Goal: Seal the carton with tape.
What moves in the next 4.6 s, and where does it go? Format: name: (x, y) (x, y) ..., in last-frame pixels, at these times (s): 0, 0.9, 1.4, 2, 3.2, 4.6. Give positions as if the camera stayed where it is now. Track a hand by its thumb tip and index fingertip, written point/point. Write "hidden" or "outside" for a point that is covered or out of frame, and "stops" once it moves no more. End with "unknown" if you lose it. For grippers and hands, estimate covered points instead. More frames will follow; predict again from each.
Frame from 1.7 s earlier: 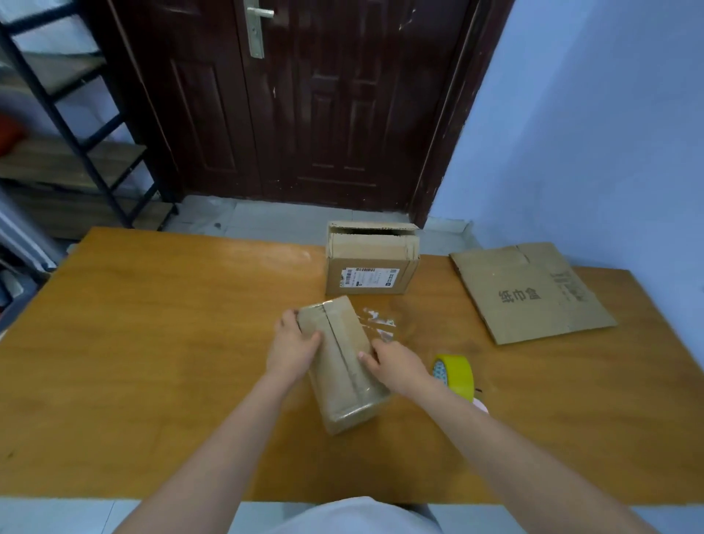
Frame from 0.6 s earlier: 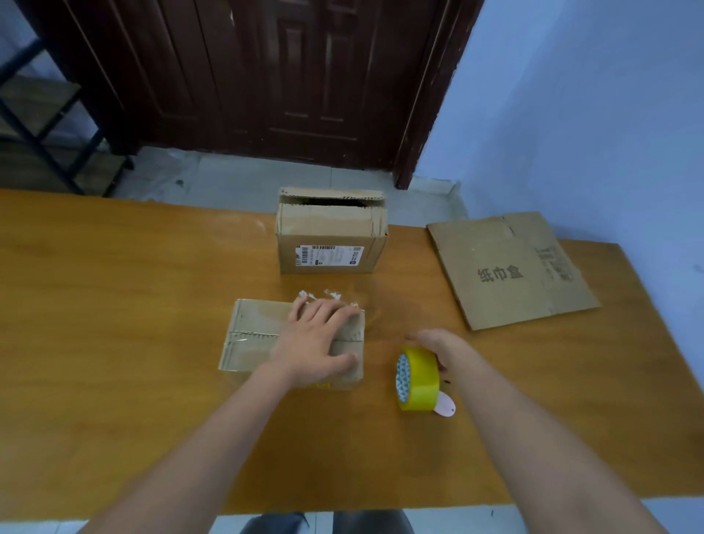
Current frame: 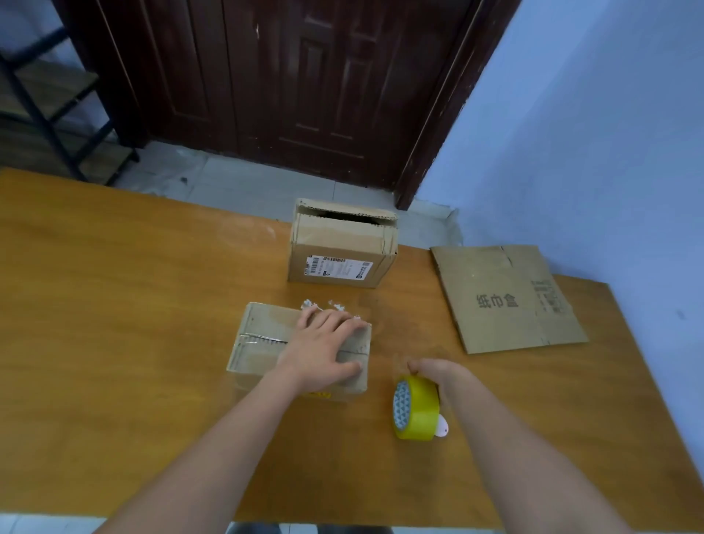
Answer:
yellow tape roll: (416, 407) (411, 405) (446, 396) (488, 368) (452, 416) (376, 437)
left hand: (361, 361)/(366, 323) (362, 359)/(366, 320) (390, 326)/(376, 303) (426, 283)/(426, 296) (414, 268)/(414, 268) (378, 305)/(381, 305)
right hand: (405, 366)/(410, 382) (415, 366)/(414, 382) (439, 334)/(434, 341) (499, 340)/(516, 280) (436, 352)/(455, 326) (364, 417)/(374, 401)

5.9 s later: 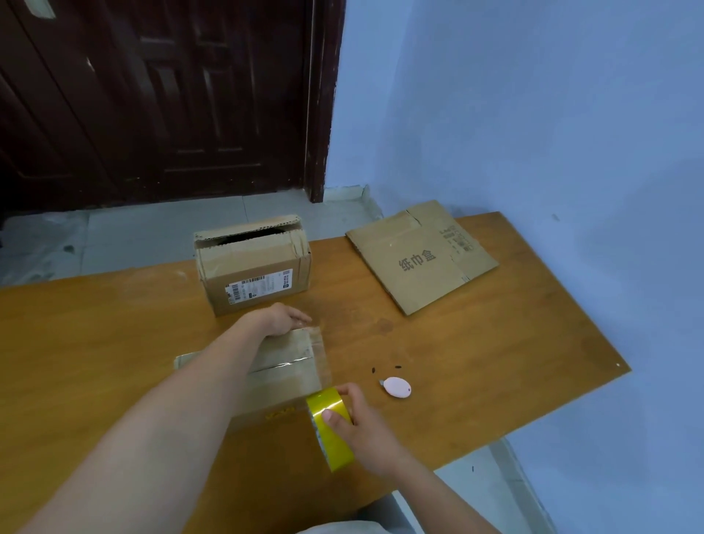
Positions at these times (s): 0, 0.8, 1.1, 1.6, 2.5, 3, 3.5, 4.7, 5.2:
small brown carton with yellow sticker: (264, 377) (226, 398) (231, 393) (239, 387) (244, 392) stops
yellow tape roll: (331, 427) (327, 375) (329, 374) (342, 394) (347, 405) (352, 403) stops
small pink oval cutter: (397, 386) (397, 386) (397, 386) (397, 386) (397, 386) (397, 381) (350, 365) (345, 362) (384, 367)
left hand: (298, 322)/(312, 324) (279, 359)/(286, 336) (280, 352)/(288, 339) (284, 349)/(290, 342) (343, 394)/(292, 356) (346, 392)/(294, 348) (344, 386)/(292, 353) stops
right hand: (317, 409)/(326, 394) (323, 357)/(327, 353) (321, 361)/(333, 362) (342, 393)/(349, 403) (347, 374)/(336, 382) (394, 385)/(396, 374) (345, 372)/(337, 356) (333, 365)/(329, 349) (374, 371)/(379, 363)

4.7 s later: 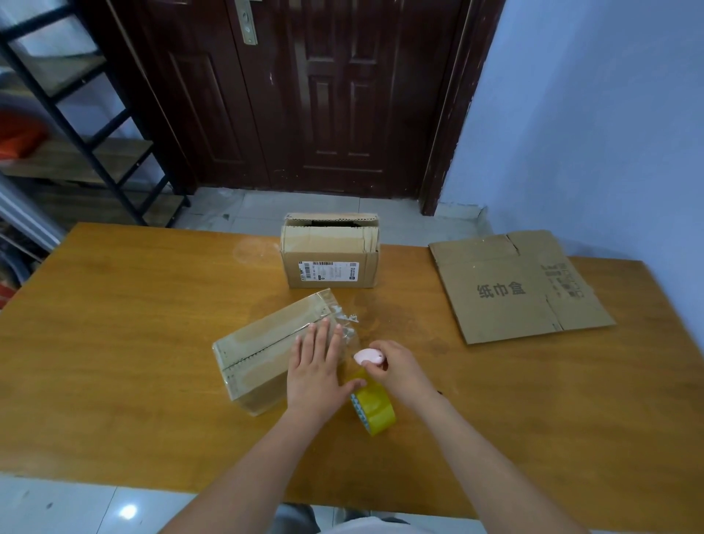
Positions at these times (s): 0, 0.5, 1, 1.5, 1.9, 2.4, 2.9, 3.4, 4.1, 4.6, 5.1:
small brown carton with yellow sticker: (279, 350) (280, 350) (279, 349) (279, 347) (278, 347) (277, 347) (245, 341) stops
yellow tape roll: (373, 405) (373, 402) (375, 409) (374, 409) (370, 410) (371, 408) (372, 409) (389, 422) (383, 423) (367, 410) (369, 395)
small pink oval cutter: (368, 357) (414, 381) (421, 389) stops
left hand: (365, 378)/(333, 334) (367, 379)/(332, 337) (369, 377)/(334, 335) (354, 341)/(338, 327) (346, 349)/(330, 341) (337, 350)/(328, 335) (294, 371)/(291, 343) (395, 380)/(380, 372) (382, 381)/(376, 409) (385, 389)/(368, 405) (380, 356)/(370, 379)
right hand: (364, 360)/(366, 344) (410, 384)/(418, 379) (354, 364)/(359, 353) (356, 369)/(355, 370) (358, 373)/(356, 370) (360, 379)/(358, 375) (365, 369)/(364, 372) (386, 375)/(388, 382) (378, 357)/(374, 361) (366, 357)/(365, 363) (366, 359)/(366, 356)

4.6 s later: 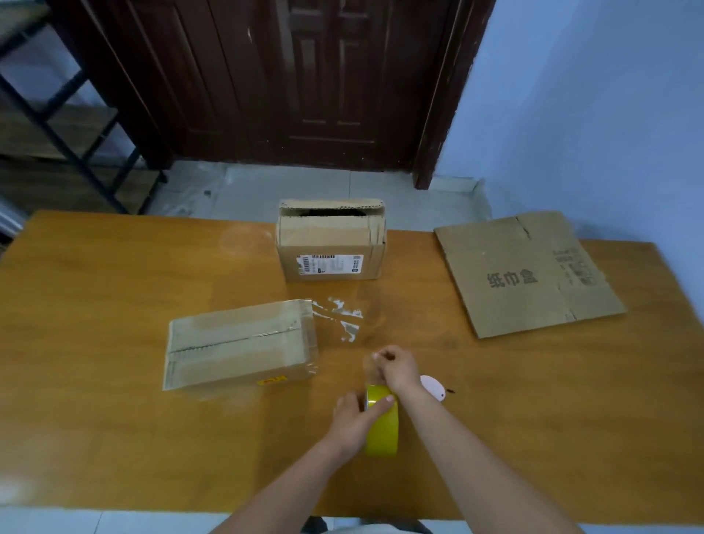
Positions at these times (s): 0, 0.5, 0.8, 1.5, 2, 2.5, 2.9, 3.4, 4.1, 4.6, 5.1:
yellow tape roll: (381, 421) (383, 406) (383, 403) (384, 402) (372, 392) stops
left hand: (398, 396)/(377, 408) (393, 362)/(380, 382) (392, 356)/(381, 385) (389, 360)/(366, 382) (365, 317)/(360, 329) (276, 300)/(272, 306) (271, 300)/(272, 314) (278, 305)/(275, 313) (276, 313)/(271, 324) (283, 313)/(275, 316) (283, 312)/(276, 316)
right hand: (374, 357)/(374, 365) (374, 358)/(372, 354) (375, 359)/(374, 351) (372, 351)/(378, 346) (378, 310)/(373, 316) (323, 337)/(306, 324) (317, 341)/(305, 315) (310, 315)/(305, 291) (304, 323)/(308, 330) (312, 331)/(311, 337) (309, 381)/(300, 348)

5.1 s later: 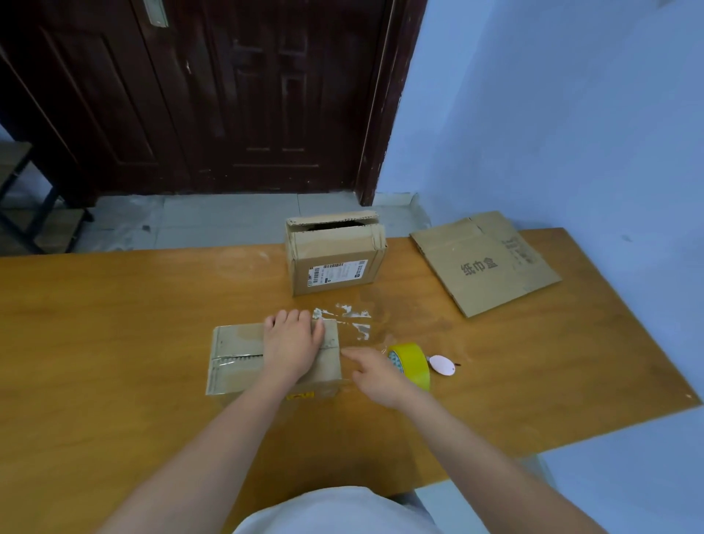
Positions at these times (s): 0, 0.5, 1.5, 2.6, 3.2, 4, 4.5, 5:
small brown carton with yellow sticker: (275, 359) (276, 362) (275, 362) (275, 362) (277, 361) (303, 331) (314, 312) (319, 290)
left hand: (318, 317)/(306, 324) (317, 317)/(306, 325) (317, 314)/(307, 321) (316, 314)/(306, 318) (201, 319)/(198, 336) (256, 356)/(242, 331) (286, 334)/(262, 323) (299, 312)/(269, 297)
right hand: (355, 373)/(336, 349) (344, 389)/(350, 381) (355, 408)/(366, 383) (328, 407)/(326, 348) (330, 318)/(344, 316) (371, 308)/(358, 314) (370, 286)/(364, 299) (368, 259)/(366, 284)

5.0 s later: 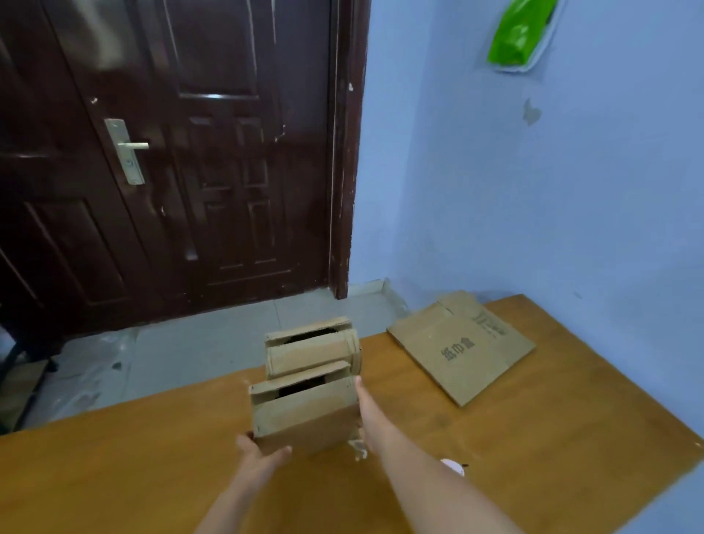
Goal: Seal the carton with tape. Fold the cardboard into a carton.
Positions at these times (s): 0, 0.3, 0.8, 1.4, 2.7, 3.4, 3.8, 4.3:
small brown carton with yellow sticker: (307, 412) (308, 406) (314, 392) stops
cardboard box blank with printed Chinese characters: (461, 347) (461, 347) (461, 347) (462, 346) (414, 249) (262, 465) (278, 495) (278, 488)
left hand: (289, 444)/(255, 432) (281, 443)/(254, 429) (350, 337)/(345, 321) (441, 366)/(423, 358) (346, 270)/(339, 255) outside/(138, 512) outside/(192, 530) outside
right hand: (350, 372)/(353, 394) (359, 358)/(359, 380) (459, 351)/(456, 359) (516, 332)/(513, 324) (494, 244)/(480, 242) (362, 459)/(351, 437) (376, 485)/(356, 460) (364, 441)/(356, 441)

